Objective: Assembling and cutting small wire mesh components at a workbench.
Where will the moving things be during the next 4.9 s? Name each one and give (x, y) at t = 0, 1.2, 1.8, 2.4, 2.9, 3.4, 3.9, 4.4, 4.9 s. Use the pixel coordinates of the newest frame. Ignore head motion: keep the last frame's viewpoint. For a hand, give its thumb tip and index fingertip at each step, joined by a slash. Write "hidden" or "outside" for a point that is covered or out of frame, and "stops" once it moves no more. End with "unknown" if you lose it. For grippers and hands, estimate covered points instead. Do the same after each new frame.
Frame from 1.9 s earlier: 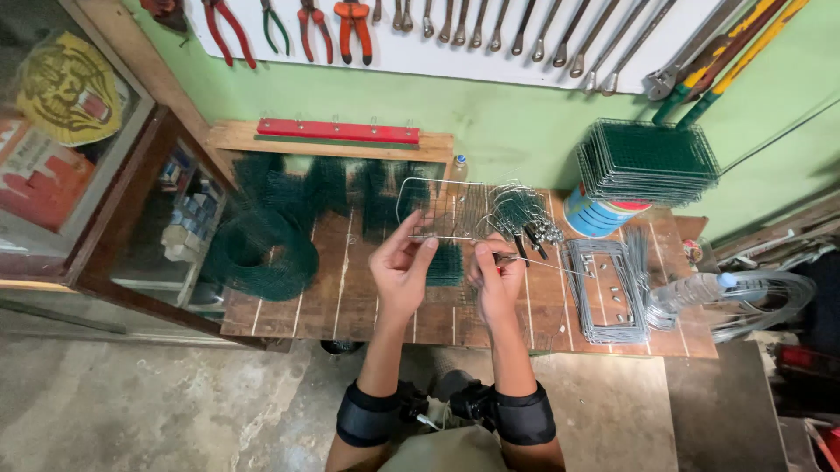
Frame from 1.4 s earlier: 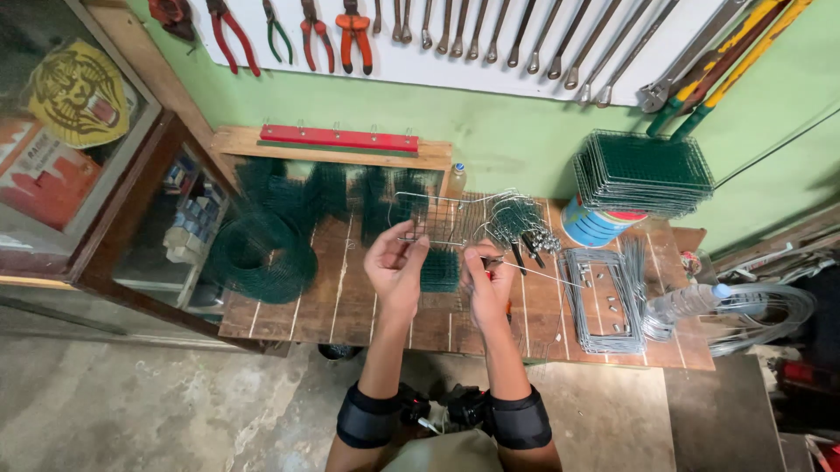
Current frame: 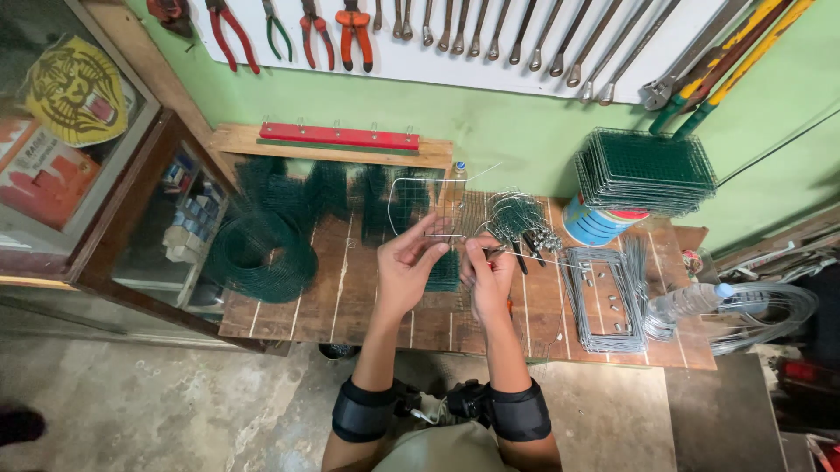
bent wire frame with mesh panel: (430, 214) (409, 216) (411, 208) (406, 218) (400, 222) (407, 223) (412, 243) (400, 244) (425, 239)
red-handled needle-nose pliers: (490, 254) (438, 251) (440, 246) (440, 251) (432, 258) (442, 263) (462, 272) (495, 260) (541, 271)
left hand: (444, 247)/(435, 212) (418, 239)/(414, 222) (433, 242)/(419, 204) (426, 242)/(418, 216) (420, 241)/(414, 222) (424, 242)/(412, 210) (380, 236)/(410, 197) (389, 231)/(402, 194) (415, 233)/(418, 192)
right hand: (473, 243)/(468, 250) (448, 244)/(445, 252) (453, 238)/(450, 244) (447, 248)/(444, 251) (440, 249)/(438, 254) (450, 247)/(448, 254) (461, 251)/(458, 257) (481, 239)/(473, 242) (528, 262)/(526, 264)

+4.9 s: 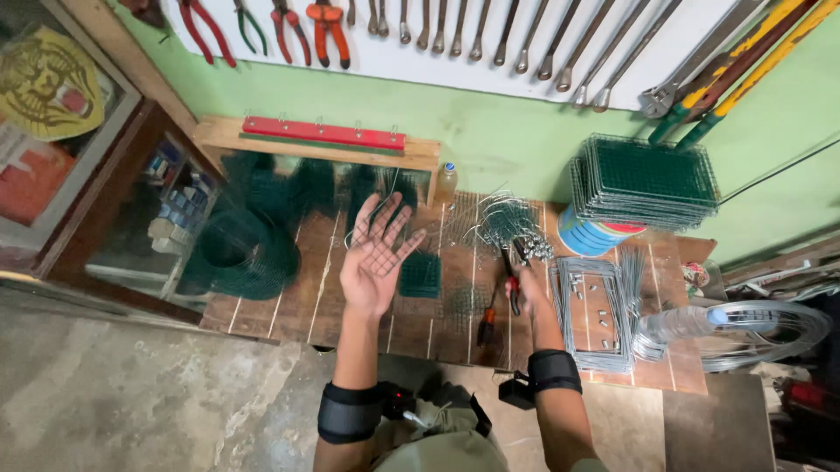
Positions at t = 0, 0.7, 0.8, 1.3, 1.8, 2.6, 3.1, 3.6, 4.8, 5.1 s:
bent wire frame with mesh panel: (378, 245) (416, 250) (420, 256) (422, 242) (446, 248) (447, 251) (448, 249) (451, 248) (443, 252) (443, 252)
red-handled needle-nose pliers: (511, 281) (516, 288) (518, 299) stops
screwdriver with orange and black handle: (488, 317) (488, 317) (488, 317) (497, 309) (549, 265) (566, 266) (578, 265) (581, 266) (577, 278) (581, 279)
left hand: (364, 240)/(375, 196) (395, 222)/(418, 210) (417, 225)/(418, 204) (424, 226)/(422, 206) (451, 228)/(453, 212) (453, 235)/(459, 217) (453, 236)/(458, 218) (454, 233)/(456, 213) (446, 239)/(449, 227) (446, 240)/(448, 224)
right hand: (515, 265)/(512, 267) (479, 296)/(498, 275) (468, 308)/(487, 294) (486, 304)/(488, 296) (543, 268)/(524, 250) (542, 273)/(531, 248) (543, 273)/(540, 244) (546, 272)/(540, 243) (535, 279)/(532, 250) (534, 281)/(533, 252)

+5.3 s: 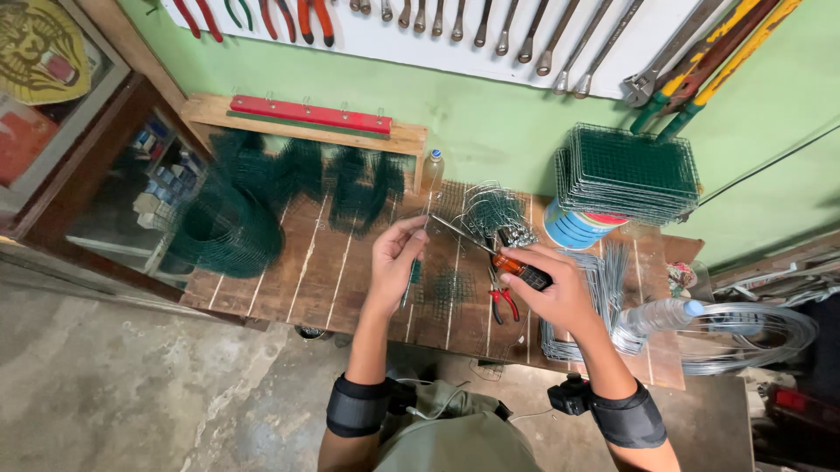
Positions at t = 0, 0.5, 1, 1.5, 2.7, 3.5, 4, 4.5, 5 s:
bent wire frame with mesh panel: (419, 245) (421, 255) (415, 269) (412, 263) (437, 232) (434, 218) (433, 218) (440, 228) (438, 234)
screwdriver with orange and black handle: (508, 265) (509, 279) (510, 289) (504, 278) (530, 261) (527, 235) (528, 236) (535, 254) (531, 255)
left hand: (423, 234)/(426, 219) (434, 248)/(439, 237) (429, 257)/(435, 246) (426, 250)/(433, 240) (462, 218)/(466, 214) (460, 203)/(462, 198) (460, 205)/(461, 200) (467, 214)/(468, 211) (463, 220)/(462, 219)
right hand: (505, 279)/(506, 248) (524, 283)/(500, 265) (526, 288)/(489, 270) (515, 281)/(488, 263) (538, 265)/(516, 239) (527, 245)/(520, 214) (527, 248)/(512, 215) (546, 256)/(514, 232) (542, 259)/(511, 235)

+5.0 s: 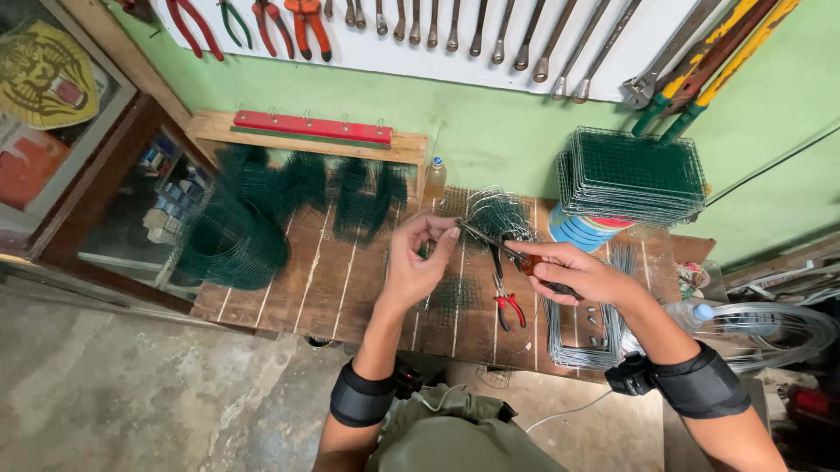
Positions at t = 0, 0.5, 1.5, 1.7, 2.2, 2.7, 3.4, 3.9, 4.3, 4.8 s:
bent wire frame with mesh panel: (430, 245) (430, 245) (420, 252) (412, 253) (378, 245) (378, 245) (364, 256) (362, 261) (364, 264) (363, 268)
screwdriver with orange and black handle: (526, 264) (510, 265) (461, 257) (407, 246) (266, 208) (235, 214) (132, 259) (3, 275) (78, 264) outside
left hand: (455, 231)/(455, 229) (449, 229)/(451, 221) (432, 233)/(439, 220) (426, 236)/(430, 229) (406, 233)/(405, 230) (397, 222)/(400, 220) (380, 234)/(377, 236) (378, 242)/(376, 241) (378, 245)/(376, 247) (383, 253)/(380, 251)
right hand: (537, 267)/(506, 243) (527, 257)/(507, 232) (518, 264)/(489, 240) (515, 258)/(480, 241) (494, 251)/(469, 227) (472, 240)/(456, 210) (457, 255)/(429, 229) (456, 269)/(426, 235) (450, 263)/(421, 235) (461, 276)/(431, 245)

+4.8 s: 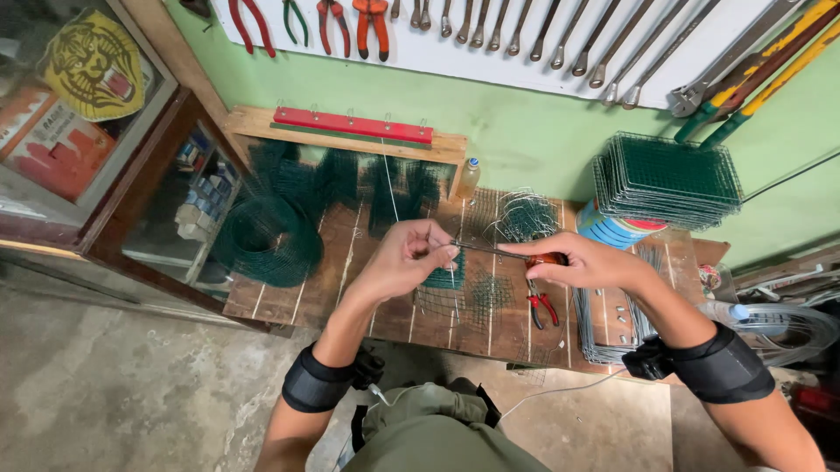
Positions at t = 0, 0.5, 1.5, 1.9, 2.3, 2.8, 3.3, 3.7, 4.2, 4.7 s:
bent wire frame with mesh panel: (433, 267) (433, 260) (469, 258) (483, 253) (493, 257) (490, 255) (501, 254) (496, 256) (491, 266) (492, 270)
red-handled needle-nose pliers: (538, 302) (538, 302) (538, 302) (540, 301) (545, 298) (551, 296) (615, 220) (610, 232) (601, 245) (584, 251)
screwdriver with orange and black handle: (538, 260) (594, 272) (530, 306) (525, 311) stops
left hand: (454, 253)/(450, 251) (452, 238)/(451, 240) (484, 244)/(481, 233) (495, 236)/(484, 220) (504, 239)/(494, 222) (505, 232)/(496, 221) (524, 230)/(515, 221) (519, 234)/(511, 228) (510, 248)/(507, 246) (509, 257)/(507, 252)
right hand: (529, 277)/(498, 247) (535, 283)/(519, 259) (507, 323)/(514, 305) (519, 320)/(530, 301) (519, 320)/(539, 292) (538, 310)/(544, 303) (553, 251)/(554, 220) (536, 251)/(551, 241) (530, 256)/(546, 252) (525, 265)/(540, 262)

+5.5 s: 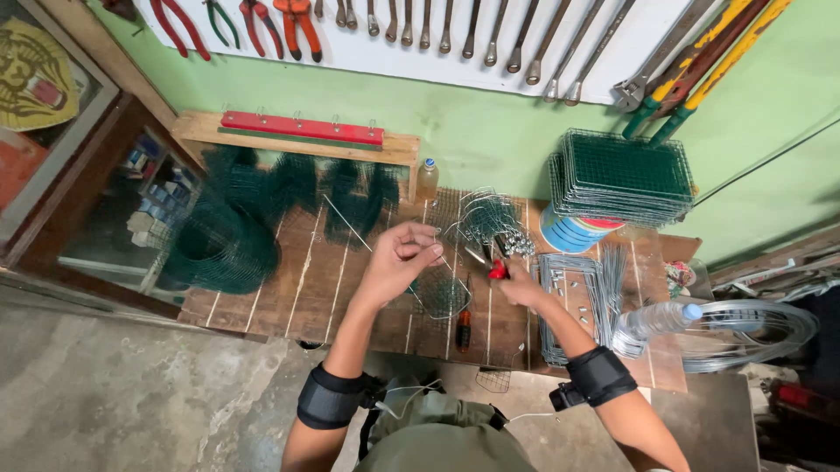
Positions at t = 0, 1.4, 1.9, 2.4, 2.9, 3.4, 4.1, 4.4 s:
bent wire frame with mesh panel: (433, 278) (408, 249) (386, 244) (362, 248) (359, 256) (357, 268) (362, 280) (357, 296)
red-handled needle-nose pliers: (493, 269) (493, 324) stops
screwdriver with orange and black handle: (465, 319) (483, 288) (435, 258) (395, 263) (402, 265) (417, 270) (403, 282) (386, 299)
left hand: (436, 248)/(435, 233) (403, 233)/(411, 217) (387, 226)/(397, 211) (364, 228)/(376, 213) (365, 236)/(378, 221) (369, 247)/(384, 233) (373, 257)/(386, 245) (369, 269)/(380, 266)
right hand: (492, 282)/(490, 268) (497, 301)/(490, 277) (484, 267)/(463, 252) (455, 274)/(436, 259) (462, 273)/(441, 261) (477, 276)/(456, 264) (463, 286)/(444, 272) (451, 298)/(423, 277)

